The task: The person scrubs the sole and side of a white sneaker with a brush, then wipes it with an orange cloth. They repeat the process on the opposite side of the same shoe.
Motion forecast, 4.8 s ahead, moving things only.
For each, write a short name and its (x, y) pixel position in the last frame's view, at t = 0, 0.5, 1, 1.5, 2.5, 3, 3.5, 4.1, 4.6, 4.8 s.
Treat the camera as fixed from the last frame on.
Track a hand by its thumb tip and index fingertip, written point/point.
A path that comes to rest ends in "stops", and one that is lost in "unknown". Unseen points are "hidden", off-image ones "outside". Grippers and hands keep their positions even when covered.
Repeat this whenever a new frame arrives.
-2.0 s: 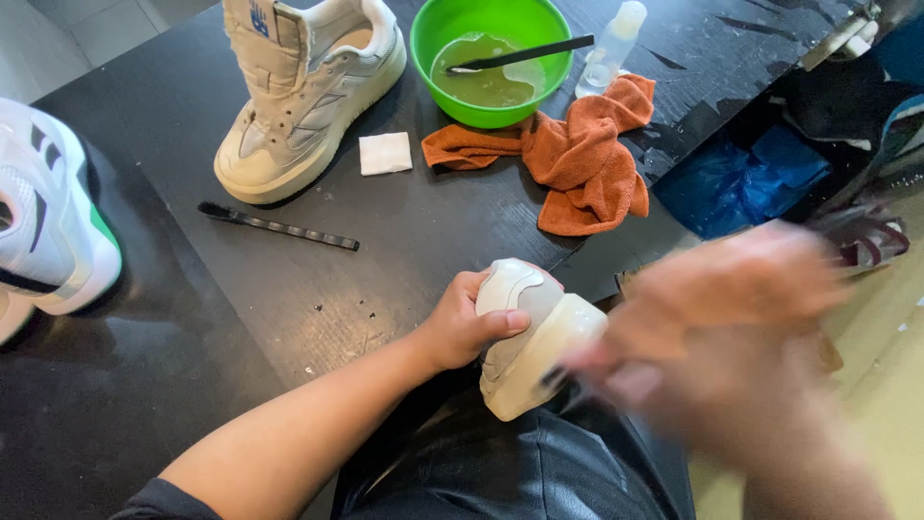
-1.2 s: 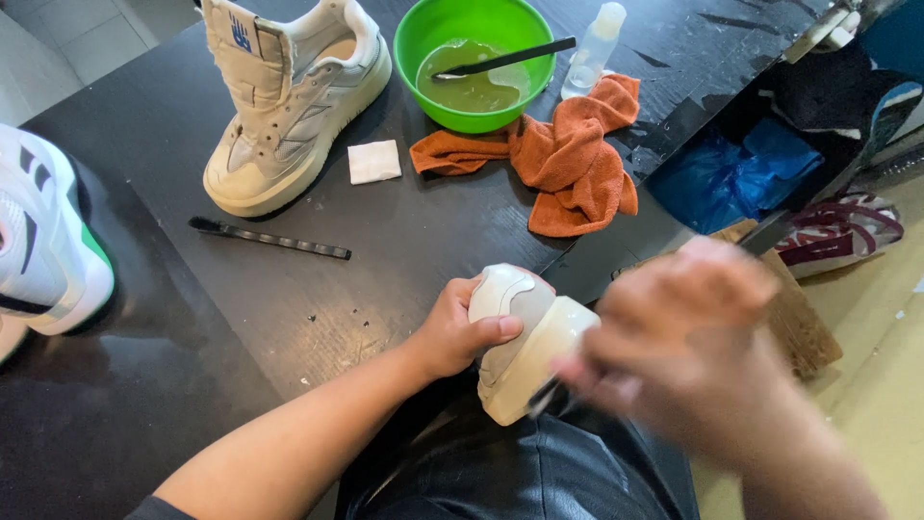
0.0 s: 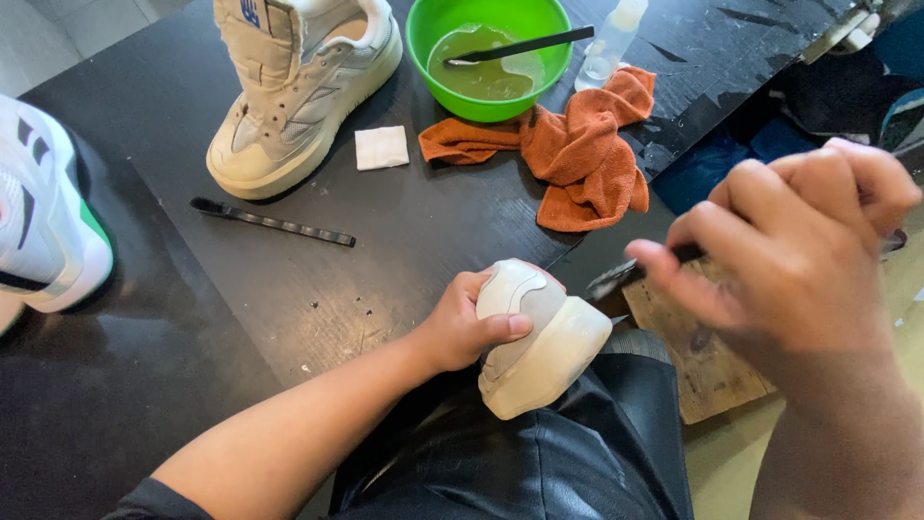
black scrubbing brush with white bristles: (690, 251) (628, 323) (694, 225) (671, 262) (656, 263) (634, 288) (692, 278) (707, 315) (741, 295) (707, 315)
right hand: (622, 252)/(703, 253) (521, 343)/(579, 363) (615, 245)/(672, 246) (586, 281)/(642, 280) (615, 259)/(632, 270) (592, 281)/(609, 296) (641, 267)/(663, 289) (620, 323)/(654, 326) (652, 306)/(692, 314) (607, 338)/(646, 333)

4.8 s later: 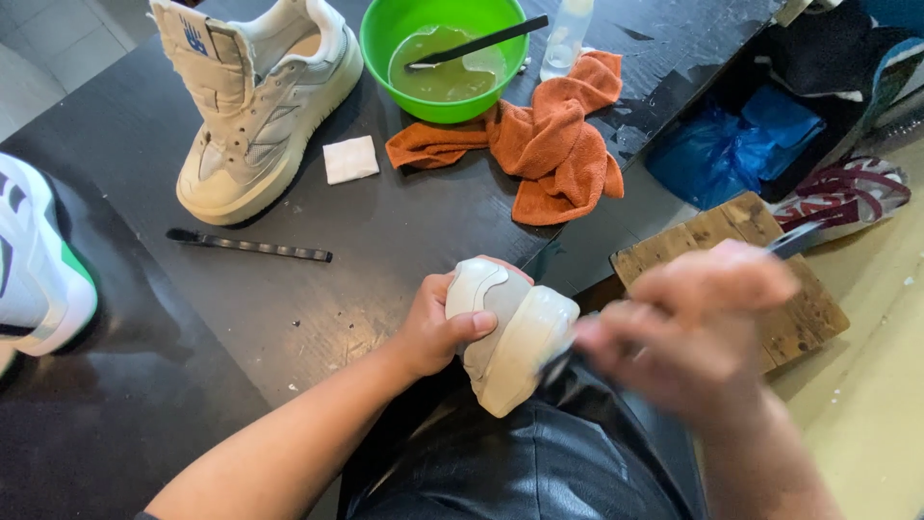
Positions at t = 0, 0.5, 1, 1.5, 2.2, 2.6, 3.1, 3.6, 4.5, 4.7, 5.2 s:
black scrubbing brush with white bristles: (670, 300) (734, 269) (646, 336) (708, 245) (683, 245) (652, 254) (625, 274) (633, 275) (661, 318) (694, 258) (686, 258)
left hand: (493, 319)/(520, 288) (492, 320)/(516, 289) (492, 323)/(520, 296) (493, 323)/(522, 291) (492, 323)/(520, 293) (502, 323)/(516, 309) (526, 315)/(506, 303) (494, 323)/(522, 288) stops
right hand: (573, 333)/(614, 323) (614, 292)/(650, 296) (537, 368)/(570, 363) (611, 258)/(648, 265) (598, 264)/(631, 276) (605, 251)/(625, 268) (590, 262)/(598, 285) (599, 271)/(615, 289) (582, 339)/(615, 336) (616, 261)/(652, 277) (584, 277)/(637, 292)

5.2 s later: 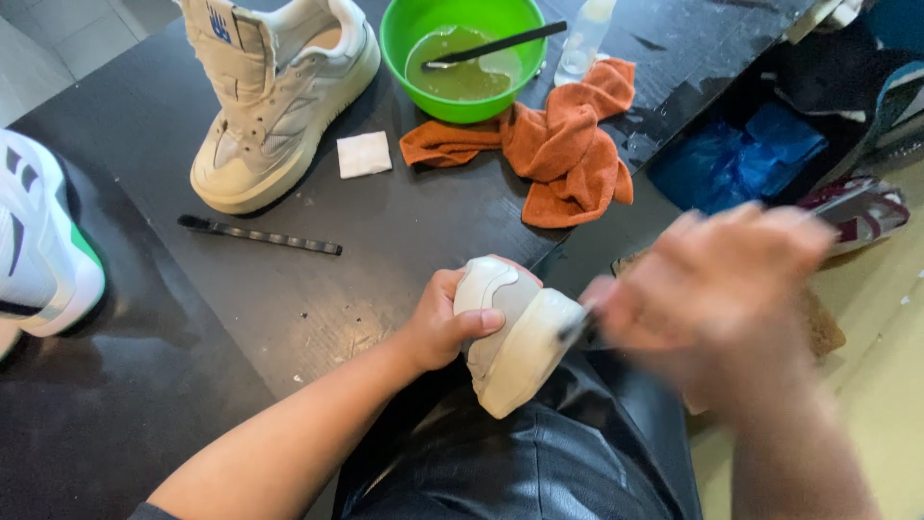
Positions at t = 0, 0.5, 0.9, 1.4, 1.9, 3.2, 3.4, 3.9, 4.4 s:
black scrubbing brush with white bristles: (700, 264) (634, 301) (666, 254) (681, 241) (610, 310) (691, 239) (604, 306) (680, 218) (700, 217)
right hand: (598, 279)/(650, 296) (559, 326)/(590, 355) (598, 259)/(645, 283) (610, 233)/(665, 258) (523, 332)/(582, 348) (622, 228)/(683, 255) (515, 335)/(553, 351) (586, 235)/(641, 264) (611, 225)/(660, 258)

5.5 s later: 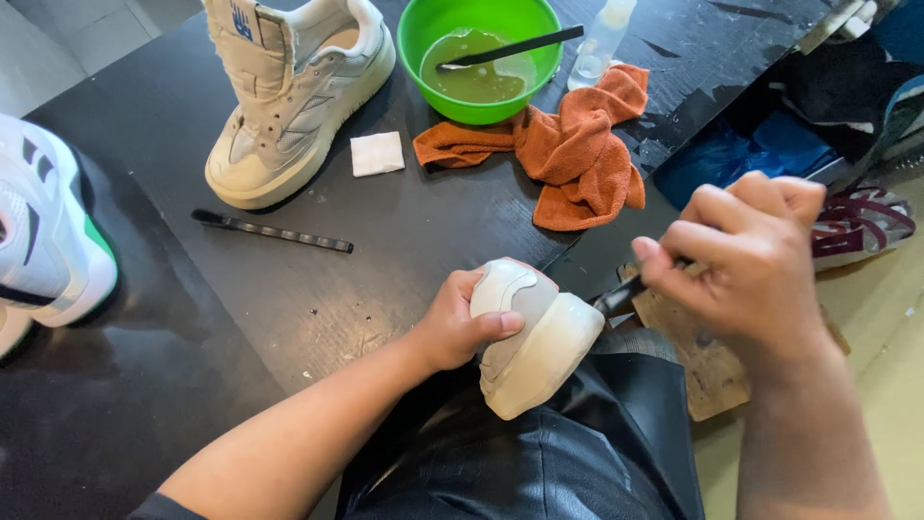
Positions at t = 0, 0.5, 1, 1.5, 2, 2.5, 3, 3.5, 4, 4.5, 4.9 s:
black scrubbing brush with white bristles: (687, 260) (635, 304) (645, 288) (645, 293) (648, 308) (714, 275) (750, 281) (643, 338) (702, 238) (673, 250) (617, 267)
right hand: (637, 235)/(672, 263) (579, 294)/(619, 330) (614, 266)/(642, 303) (616, 263)/(631, 304) (602, 281)/(635, 332) (659, 252)/(686, 304) (670, 264)/(706, 310) (532, 342)/(583, 381) (627, 224)/(650, 276) (582, 256)/(591, 298) (516, 295)/(546, 316)

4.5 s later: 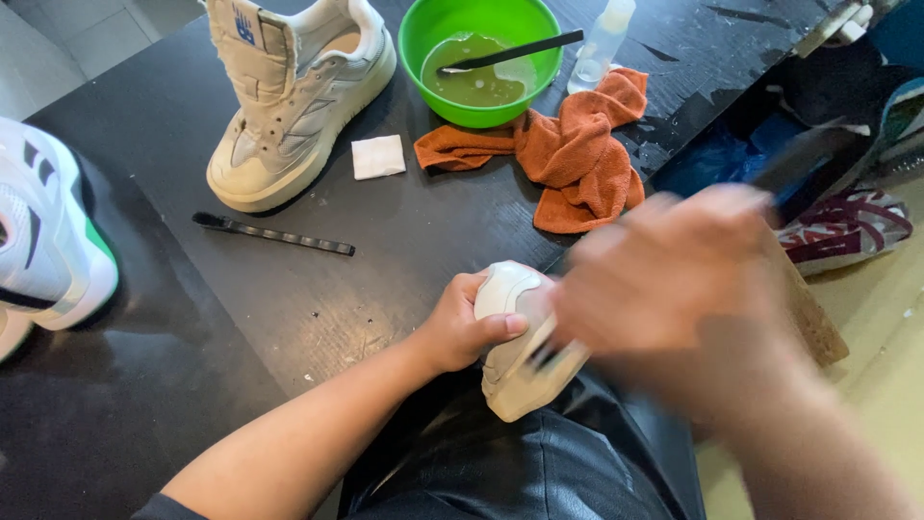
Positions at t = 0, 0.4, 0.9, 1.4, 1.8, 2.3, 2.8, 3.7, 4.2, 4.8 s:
white and grey sneaker: (524, 338) (518, 339) (526, 337) (535, 338) (537, 338) (534, 340) (525, 335) (541, 344) stops
black scrubbing brush with white bristles: (679, 253) (622, 270) (633, 256) (721, 187) (733, 190) (668, 246) (620, 290) (692, 258) (659, 280) (653, 275)
left hand: (526, 322)/(541, 287) (523, 319)/(534, 292) (522, 319)/(537, 282) (527, 323)/(545, 289) (528, 320)/(543, 288) (528, 324)/(542, 287) (527, 327)/(543, 290) (529, 335)/(554, 299) (530, 334)/(554, 299) (537, 347)/(558, 311)
right hand: (588, 258)/(597, 300) (521, 296)/(552, 318) (548, 275)/(581, 305) (619, 190)/(651, 237) (644, 190)/(657, 247) (558, 254)/(594, 287) (524, 310)/(558, 325) (636, 231)/(669, 275) (598, 259)/(650, 307) (604, 260)/(642, 294)

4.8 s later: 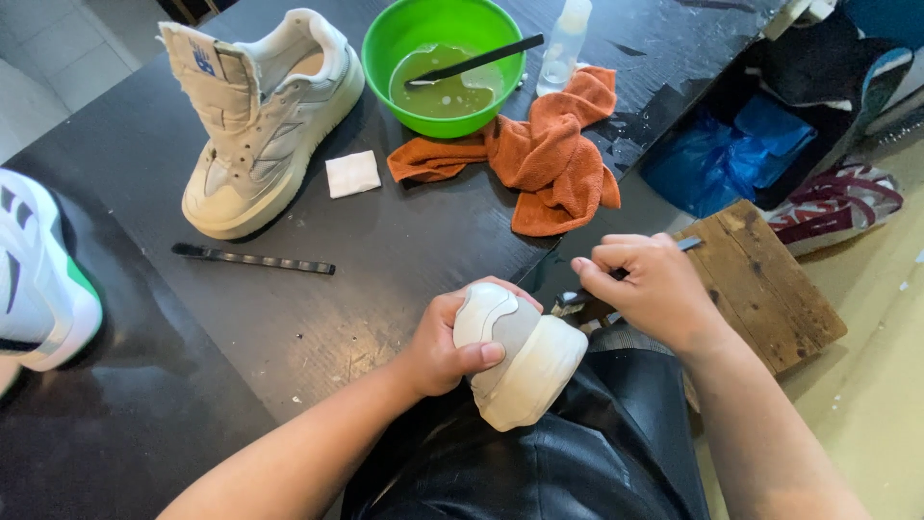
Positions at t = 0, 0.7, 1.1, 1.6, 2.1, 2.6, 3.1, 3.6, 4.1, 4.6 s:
black scrubbing brush with white bristles: (624, 273) (628, 296) (622, 307) (637, 301) (643, 357) (735, 303) (717, 299) (631, 366) (720, 306) (718, 309)
left hand: (506, 355)/(529, 317) (509, 351)/(527, 316) (506, 352)/(526, 318) (507, 348)/(527, 313) (500, 344)/(528, 308) (500, 338)/(523, 303) (506, 325)/(517, 296) (506, 328)/(515, 296) (507, 322)/(513, 295) (506, 316)/(511, 297)
right hand: (575, 261)/(615, 292) (582, 276)/(632, 315) (591, 278)/(623, 325) (615, 268)/(637, 316) (546, 348)/(586, 394) (637, 266)/(671, 334) (607, 263)/(649, 327) (527, 385)/(525, 388) (638, 288)/(661, 331) (629, 313)/(640, 331)

